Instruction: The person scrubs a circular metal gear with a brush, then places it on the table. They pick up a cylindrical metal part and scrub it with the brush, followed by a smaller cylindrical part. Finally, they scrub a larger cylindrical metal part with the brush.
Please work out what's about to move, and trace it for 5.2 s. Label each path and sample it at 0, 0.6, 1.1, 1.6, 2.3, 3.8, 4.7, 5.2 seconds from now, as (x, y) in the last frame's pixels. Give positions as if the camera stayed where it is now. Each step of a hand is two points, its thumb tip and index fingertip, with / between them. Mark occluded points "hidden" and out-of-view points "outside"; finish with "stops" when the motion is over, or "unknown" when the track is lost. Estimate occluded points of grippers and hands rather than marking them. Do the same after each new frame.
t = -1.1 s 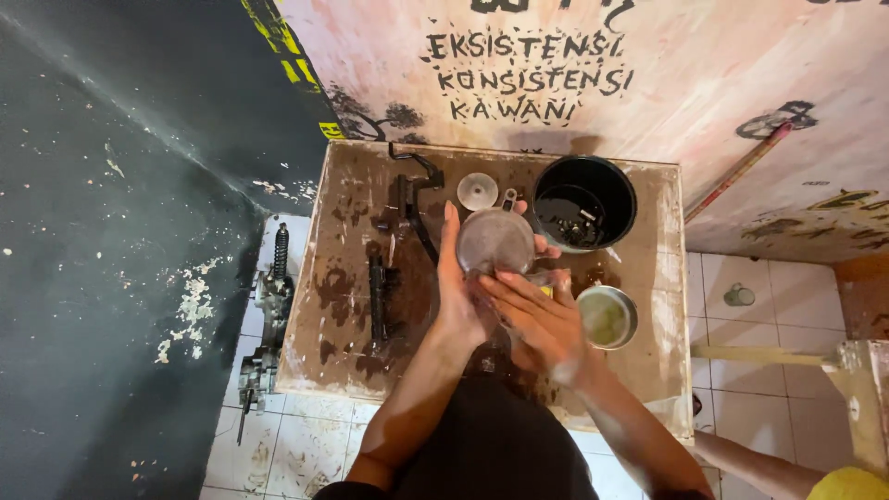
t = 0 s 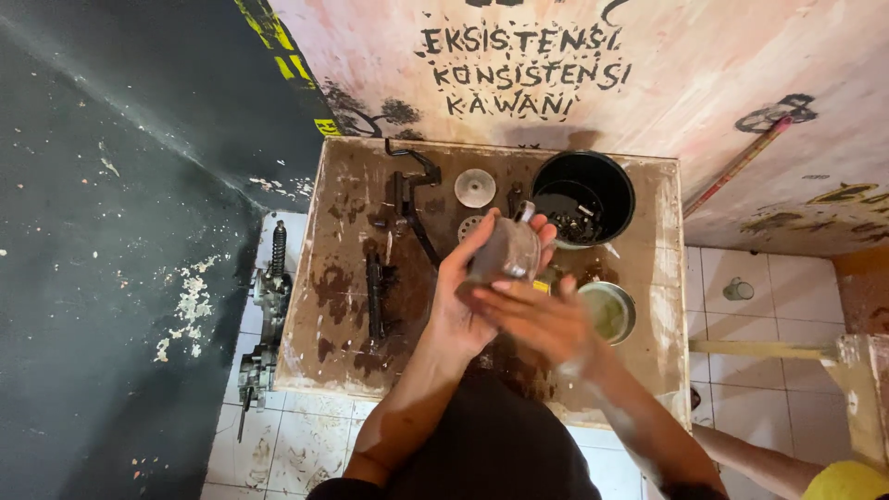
round metal housing cover: (506, 250) (500, 253) (508, 268) (505, 273) (511, 265) (511, 223) (493, 222) (500, 233)
dark reddish sandpaper piece: (472, 293) (501, 264) (524, 253) (524, 242) (485, 306) (510, 253) (498, 253) (512, 211)
left hand: (480, 215)/(522, 212) (476, 217)/(522, 211) (485, 230)/(506, 218) (479, 239)/(504, 198) (487, 232)/(511, 196) (478, 192)/(499, 187) (472, 200)/(490, 173) (457, 216)/(493, 190)
right hand: (510, 314)/(499, 300) (519, 297)/(500, 277) (552, 277)/(540, 263) (545, 270)/(536, 264) (512, 332)/(502, 319) (541, 273)/(533, 253) (519, 267)/(507, 251) (515, 235)/(513, 204)

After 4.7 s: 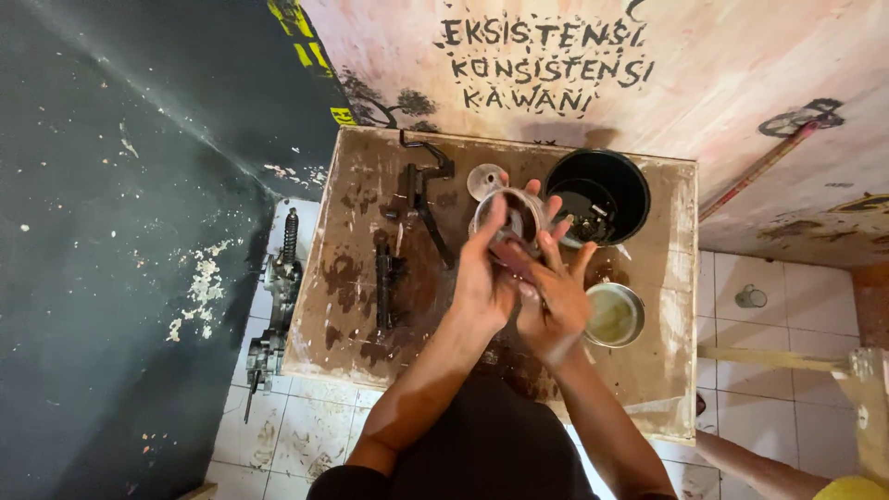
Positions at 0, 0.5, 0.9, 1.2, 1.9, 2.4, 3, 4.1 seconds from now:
round metal housing cover: (510, 225) (515, 236) (512, 238) (510, 241) (511, 237) (509, 237) (514, 237) (521, 244)
dark reddish sandpaper piece: (513, 257) (529, 215) (518, 223) (525, 216) (519, 248) (522, 242) (544, 226) (518, 257)
left hand: (490, 203)/(509, 176) (474, 217)/(511, 192) (481, 202)/(521, 200) (476, 208)/(510, 197) (471, 206)/(510, 202) (472, 207)/(510, 201) (473, 207)/(504, 197) (484, 210)/(516, 201)
right hand: (533, 272)/(522, 255) (530, 239)/(530, 208) (515, 266)/(508, 228) (533, 248)/(531, 220) (524, 274)/(524, 248) (529, 269)/(526, 251) (557, 255)/(549, 234) (531, 268)/(513, 260)

